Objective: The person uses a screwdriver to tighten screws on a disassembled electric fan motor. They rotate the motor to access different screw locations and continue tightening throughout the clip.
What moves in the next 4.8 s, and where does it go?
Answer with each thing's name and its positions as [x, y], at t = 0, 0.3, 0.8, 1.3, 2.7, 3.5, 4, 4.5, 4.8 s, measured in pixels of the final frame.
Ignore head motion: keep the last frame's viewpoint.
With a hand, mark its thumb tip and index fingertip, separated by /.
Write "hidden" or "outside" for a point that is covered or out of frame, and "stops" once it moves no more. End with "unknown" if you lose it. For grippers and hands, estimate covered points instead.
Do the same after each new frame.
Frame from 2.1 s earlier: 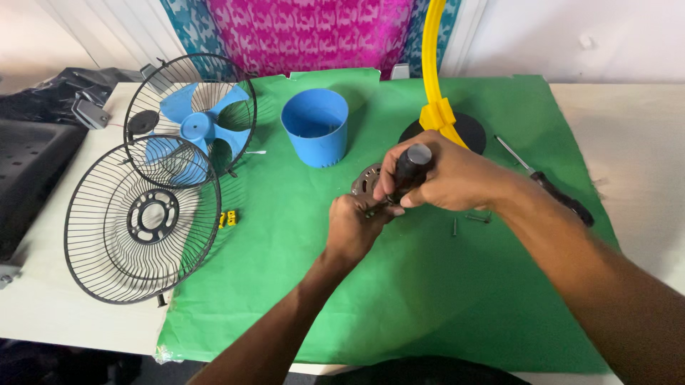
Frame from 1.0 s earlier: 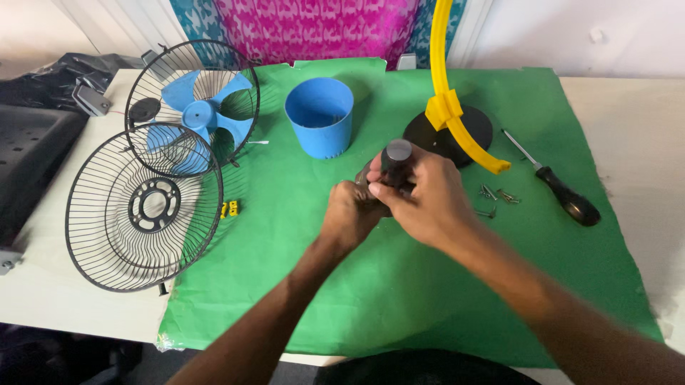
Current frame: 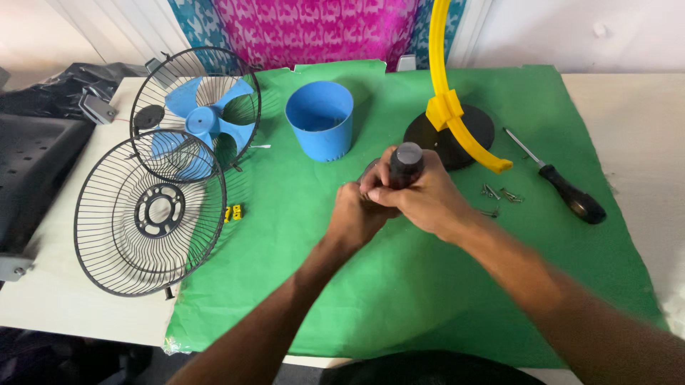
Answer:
metal fan motor: [374, 186] [379, 190] [374, 183] [380, 179] [387, 191] [382, 180] [384, 183] [377, 179] [383, 183]
screwdriver with dark red handle: [401, 172] [397, 170] [402, 172] [414, 160] [409, 165] [426, 165] [420, 169] [408, 187] [433, 171]
left hand: [396, 207]/[390, 193] [397, 209]/[399, 200] [394, 203]/[395, 199] [401, 202]/[401, 187] [405, 205]/[396, 201] [407, 204]/[407, 197] [407, 206]/[394, 204] [393, 210]/[391, 209] [407, 204]/[403, 193]
right hand: [370, 192]/[389, 186] [384, 209]/[386, 185] [378, 184]/[389, 180] [385, 186]/[403, 173] [386, 194]/[395, 179] [388, 189]/[407, 179] [405, 208]/[396, 188] [370, 193]/[383, 190] [387, 181]/[420, 164]

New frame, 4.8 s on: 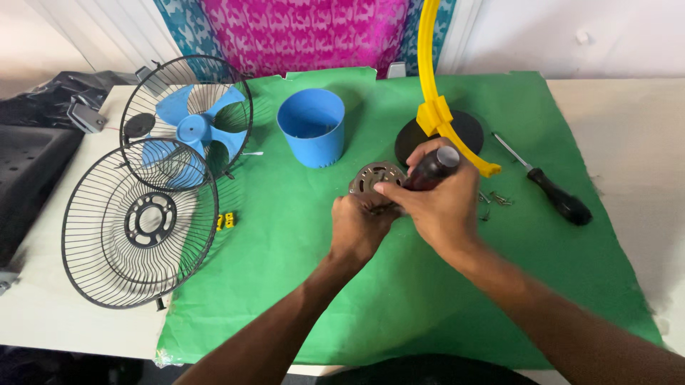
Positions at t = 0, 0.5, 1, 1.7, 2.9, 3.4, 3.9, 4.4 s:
screwdriver with dark red handle: [426, 174] [406, 181] [415, 191] [398, 178] [389, 177] [412, 190] [385, 174] [410, 188]
left hand: [402, 207]/[398, 196] [388, 216]/[390, 195] [391, 210]/[389, 211] [386, 210]/[385, 200] [388, 211]/[387, 206] stops
right hand: [381, 185]/[413, 168] [393, 221]/[384, 209] [380, 192]/[391, 194] [387, 217]/[378, 192] [384, 210]/[380, 195] [368, 192]/[383, 194] [374, 207]/[371, 185] [366, 200]/[391, 202]

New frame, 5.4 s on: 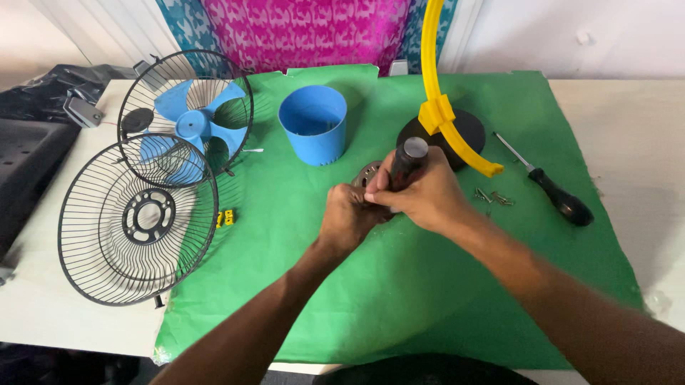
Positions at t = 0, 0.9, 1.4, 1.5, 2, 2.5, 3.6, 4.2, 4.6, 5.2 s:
right hand: [368, 195]/[384, 190] [379, 211]/[377, 190] [366, 183]/[384, 190] [364, 183]/[383, 190] [374, 203]/[385, 179] [371, 179]/[386, 186] [365, 194]/[378, 192] [369, 192]/[392, 181] [374, 201]/[383, 199] [365, 190]/[378, 183]

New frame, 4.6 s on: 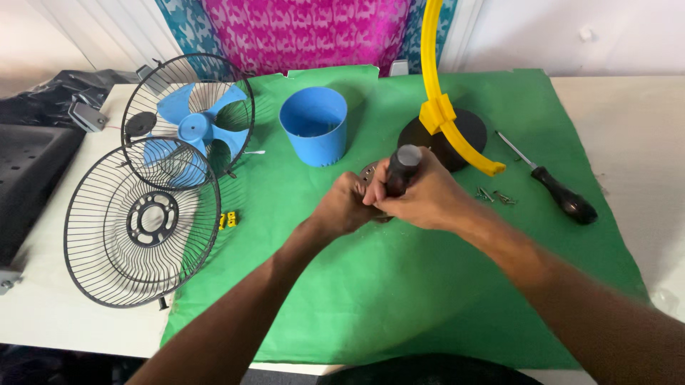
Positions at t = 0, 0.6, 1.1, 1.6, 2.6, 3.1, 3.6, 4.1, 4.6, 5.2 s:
metal fan motor: [370, 186] [369, 183] [371, 192] [368, 183] [366, 184] [372, 188] [368, 185] [369, 187] [378, 200] [369, 185]
left hand: [387, 214]/[383, 210] [386, 209]/[388, 206] [388, 216]/[383, 208] [385, 210]/[389, 209] [379, 205]/[387, 208] [386, 207]/[389, 192] [382, 216]/[381, 209] [388, 205]/[385, 196] [384, 207]/[381, 204] [384, 203]/[383, 205]
right hand: [373, 201]/[383, 199] [364, 190]/[377, 183] [386, 218]/[379, 208] [361, 193]/[368, 194] [358, 194]/[372, 188] [367, 192]/[384, 183] [362, 205]/[375, 203] [364, 192]/[385, 181] [369, 210]/[373, 192] [356, 189]/[378, 186]

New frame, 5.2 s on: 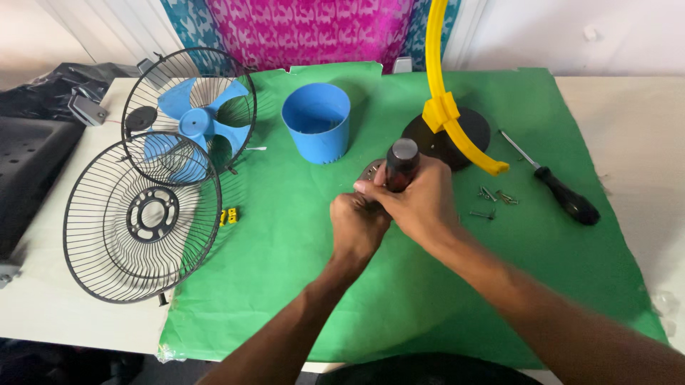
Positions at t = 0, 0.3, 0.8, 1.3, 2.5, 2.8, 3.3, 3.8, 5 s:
metal fan motor: [371, 183] [379, 196] [371, 184] [377, 189] [377, 187] [373, 182] [376, 186] stops
screwdriver with dark red handle: [399, 170] [393, 173] [395, 177] [396, 166] [401, 158] [402, 165] [421, 177] [475, 179] [467, 216]
left hand: [386, 201]/[385, 203] [394, 212]/[393, 204] [385, 209]/[390, 209] [399, 206]/[391, 204] [400, 201]/[390, 204] [394, 205]/[386, 208] [389, 211]/[381, 196] [370, 216]/[368, 214] [382, 221]/[383, 216]
right hand: [359, 187]/[382, 184] [380, 214]/[380, 193] [362, 200]/[379, 197] [368, 198]/[379, 179] [376, 194]/[389, 179] [370, 194]/[383, 187] [378, 202]/[398, 196] [447, 181]/[464, 183] [366, 219]/[382, 158]

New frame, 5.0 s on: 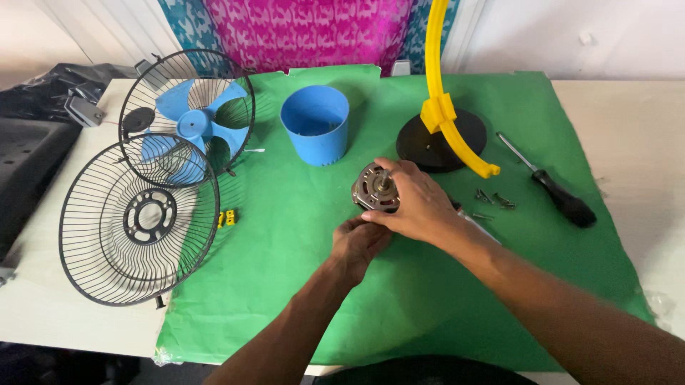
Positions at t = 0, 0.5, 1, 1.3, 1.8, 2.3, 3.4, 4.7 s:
metal fan motor: [378, 189] [388, 182] [388, 184] [374, 179] [379, 189] [376, 175] [372, 171] [375, 170]
left hand: [382, 221]/[382, 216] [384, 213]/[372, 199] [375, 181]/[358, 164] [363, 188]/[352, 174] [370, 208]/[358, 180] [369, 196]/[356, 170] [363, 182]/[359, 186] [364, 177]/[362, 188]
right hand: [366, 219]/[381, 158] [379, 179]/[403, 154] [410, 161]/[393, 178] [401, 172]/[397, 179] [399, 196]/[396, 198] [395, 187]/[389, 184] [383, 181]/[383, 182] [388, 187]/[396, 186]

